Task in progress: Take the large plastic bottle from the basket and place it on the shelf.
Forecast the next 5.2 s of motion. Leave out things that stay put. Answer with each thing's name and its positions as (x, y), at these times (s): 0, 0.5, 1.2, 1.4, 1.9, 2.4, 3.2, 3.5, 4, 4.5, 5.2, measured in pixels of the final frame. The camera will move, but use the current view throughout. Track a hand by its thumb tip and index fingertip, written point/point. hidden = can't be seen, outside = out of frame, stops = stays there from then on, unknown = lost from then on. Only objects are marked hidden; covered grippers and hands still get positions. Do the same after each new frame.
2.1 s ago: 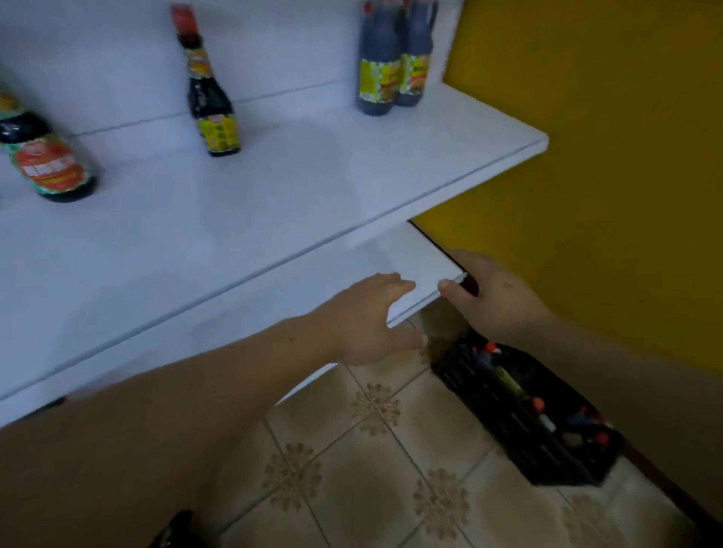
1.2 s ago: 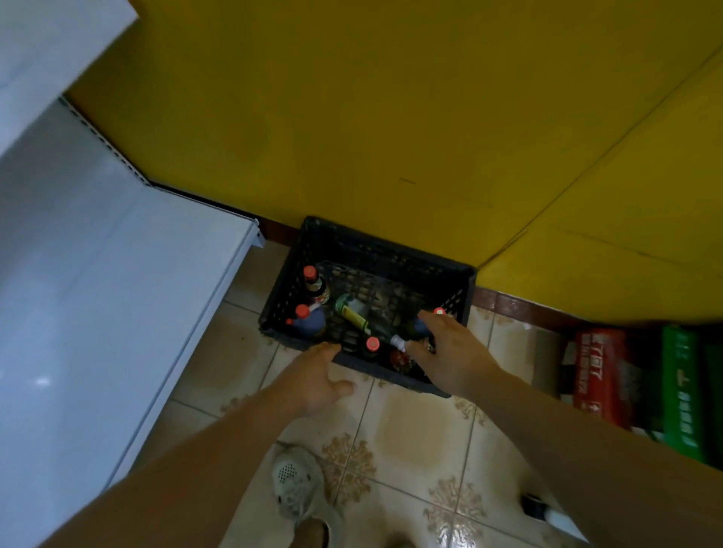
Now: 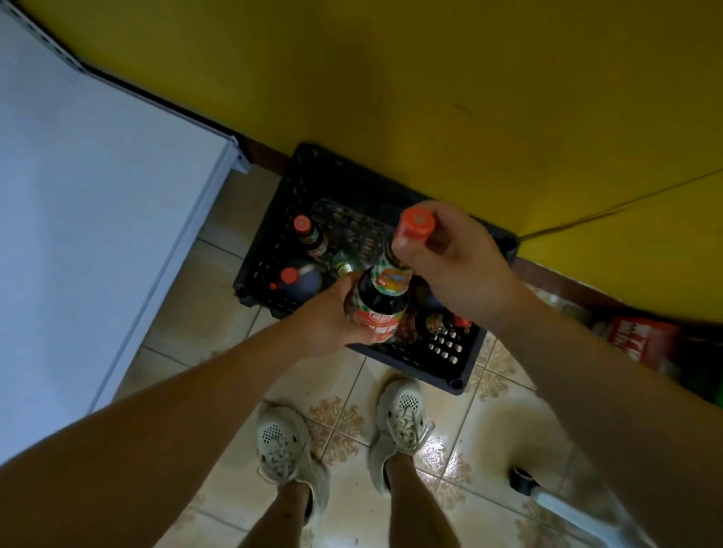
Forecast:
glass soy sauce bottle with red label: (386, 288) (230, 80) hidden hidden hidden hidden hidden hidden hidden hidden hidden
left hand: (384, 340)/(374, 276) (271, 416)/(284, 176) unknown

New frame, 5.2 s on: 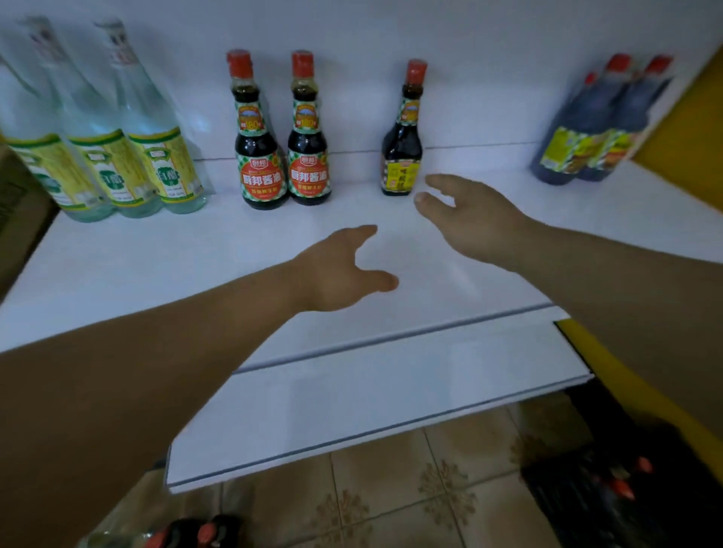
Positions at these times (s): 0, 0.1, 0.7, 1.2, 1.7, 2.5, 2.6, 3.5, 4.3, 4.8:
plastic jug of dark soy sauce: (604, 475) (604, 475) (604, 475) (604, 475) (604, 475) outside outside hidden outside outside
left hand: (399, 272)/(376, 218) (467, 303)/(443, 241) outside outside outside outside outside unknown
right hand: (414, 189)/(422, 175) (488, 209)/(494, 187) outside outside outside outside outside unknown

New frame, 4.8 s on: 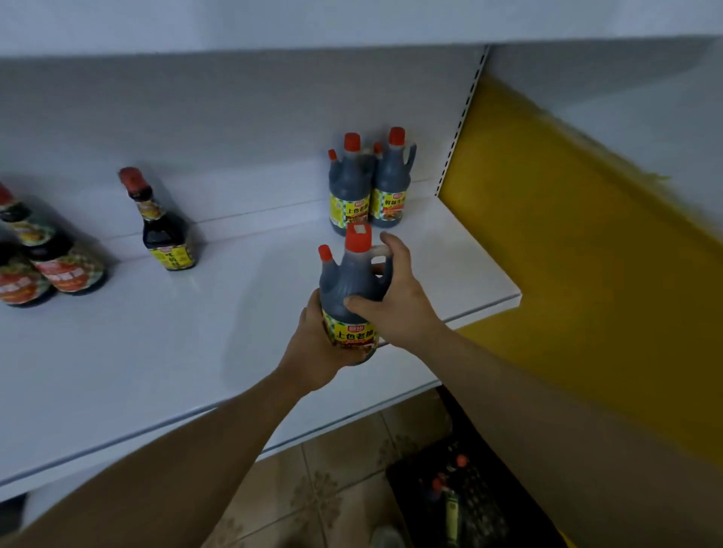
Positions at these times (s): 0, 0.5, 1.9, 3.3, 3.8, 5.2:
plastic jug of dark soy sauce: (351, 299) (367, 262) (368, 216) stops
left hand: (371, 354)/(349, 291) (385, 306)/(361, 262) (378, 274)/(347, 237) (456, 517)/(445, 477) (429, 497)/(423, 468) unknown
right hand: (346, 297)/(379, 233) (365, 266)/(387, 211) (393, 233)/(403, 213) (495, 511)/(505, 500) (431, 488)/(431, 478) unknown

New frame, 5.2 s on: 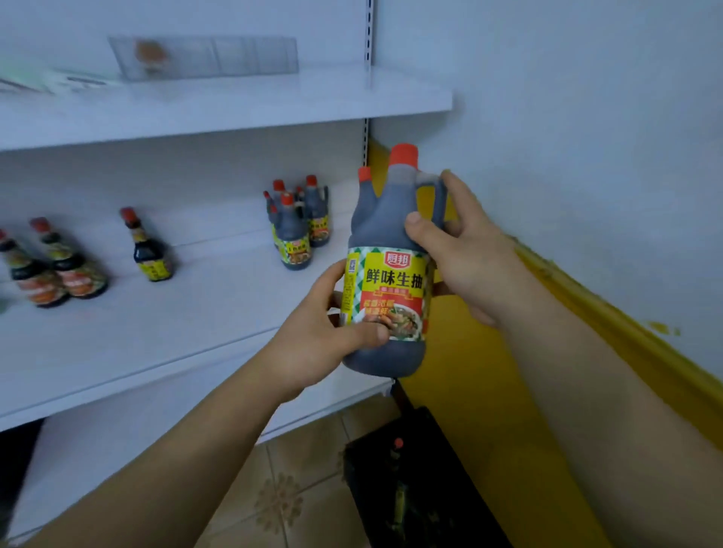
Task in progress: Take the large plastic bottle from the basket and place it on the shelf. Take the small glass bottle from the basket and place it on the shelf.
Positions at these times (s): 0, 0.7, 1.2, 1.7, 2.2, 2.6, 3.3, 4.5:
plastic jug of light soy sauce: (391, 271) (268, 245) (321, 256) (326, 246) (325, 232) stops
left hand: (386, 337)/(369, 259) (264, 303)/(258, 236) (323, 295)/(309, 258) (331, 279)/(313, 247) (326, 294)/(310, 277) (326, 293)/(310, 275) (336, 315)/(330, 299) (388, 465)/(385, 446)
right hand: (406, 211)/(428, 159) (253, 213)/(309, 150) (311, 252)/(334, 208) (319, 251)/(339, 209) (321, 239)/(342, 205) (321, 229)/(340, 201) (351, 280)/(365, 265) (400, 444)/(413, 433)

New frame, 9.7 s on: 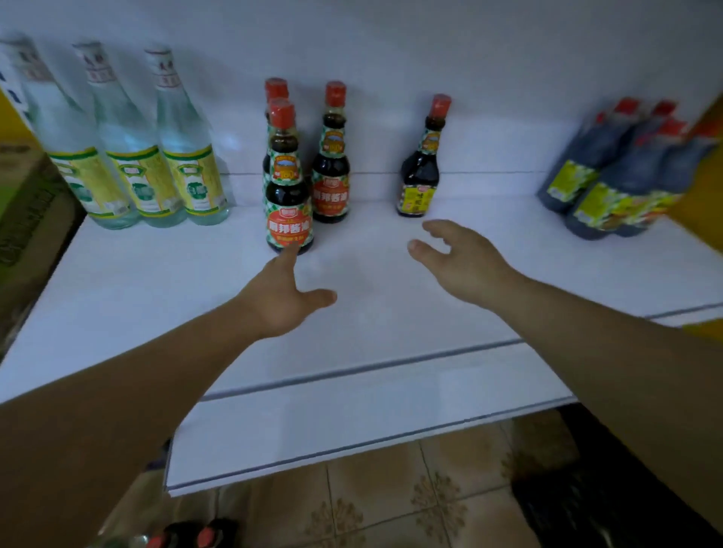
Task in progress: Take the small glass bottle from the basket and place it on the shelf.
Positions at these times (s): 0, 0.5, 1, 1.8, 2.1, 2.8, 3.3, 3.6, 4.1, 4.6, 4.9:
left hand: (338, 288)/(301, 235) outside/(682, 402) outside outside/(673, 546) outside/(630, 543) outside/(632, 543) outside/(698, 535) outside outside unknown
right hand: (406, 240)/(420, 220) outside outside outside outside outside outside outside outside unknown

